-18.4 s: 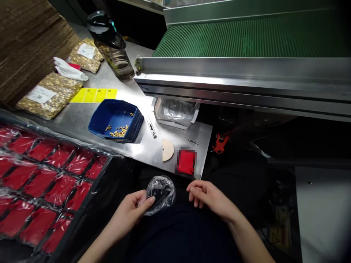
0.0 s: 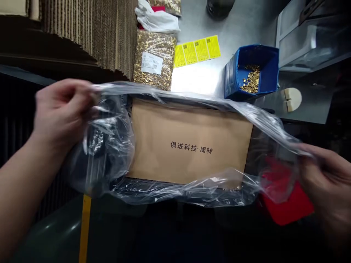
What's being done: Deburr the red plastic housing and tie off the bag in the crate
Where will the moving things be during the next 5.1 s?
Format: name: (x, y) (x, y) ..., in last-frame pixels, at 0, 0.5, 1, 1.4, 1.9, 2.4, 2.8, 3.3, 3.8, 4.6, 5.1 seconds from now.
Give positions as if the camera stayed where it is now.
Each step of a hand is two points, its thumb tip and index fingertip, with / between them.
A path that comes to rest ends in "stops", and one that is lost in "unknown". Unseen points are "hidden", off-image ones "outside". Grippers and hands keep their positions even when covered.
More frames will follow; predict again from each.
large clear plastic liner bag: (184, 139) (174, 165) (182, 156) (193, 141) (188, 142) (191, 139) (195, 143) (189, 141) (189, 137) (185, 132) (188, 134)

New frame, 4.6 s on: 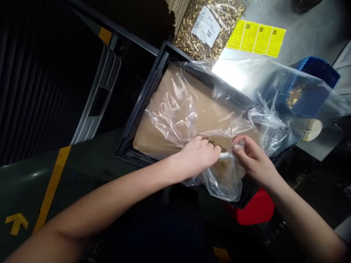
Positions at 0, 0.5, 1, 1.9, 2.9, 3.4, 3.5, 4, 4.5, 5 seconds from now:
large clear plastic liner bag: (214, 124) (216, 127) (216, 125) (212, 122) (221, 122) (214, 123) (213, 123) (210, 123) (215, 123) (218, 121)
left hand: (210, 157)/(214, 158) (200, 158)/(210, 154) (217, 164)/(224, 156) (194, 170)/(197, 171) (228, 154)/(226, 154) (222, 147)/(221, 155) (224, 151)/(221, 159) (216, 154)/(221, 154) (225, 159)/(226, 154) (217, 161)/(221, 163)
right hand: (230, 146)/(227, 149) (218, 164)/(221, 170) (218, 156)/(220, 163) (227, 130)/(227, 129) (252, 162)/(255, 145) (234, 162)/(232, 158) (233, 166)/(228, 160) (222, 152)/(220, 150) (231, 153)/(228, 160) (232, 148)/(228, 149)

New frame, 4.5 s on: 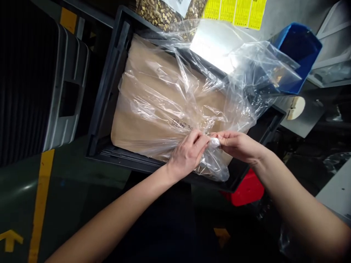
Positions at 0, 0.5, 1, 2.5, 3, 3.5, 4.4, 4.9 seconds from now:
large clear plastic liner bag: (192, 108) (195, 106) (194, 108) (179, 113) (192, 114) (193, 92) stops
red plastic stool: (247, 190) (247, 190) (247, 190) (247, 190) (265, 186) (288, 180) (286, 164) (285, 155)
left hand: (208, 148)/(210, 142) (200, 150)/(205, 152) (191, 148)/(190, 148) (196, 140)/(190, 136) (200, 153)/(196, 146) (324, 92)/(299, 88) (266, 65)/(258, 63) unknown
right hand: (214, 141)/(212, 148) (214, 134)/(211, 136) (216, 126)/(209, 124) (250, 202)/(248, 200) unknown

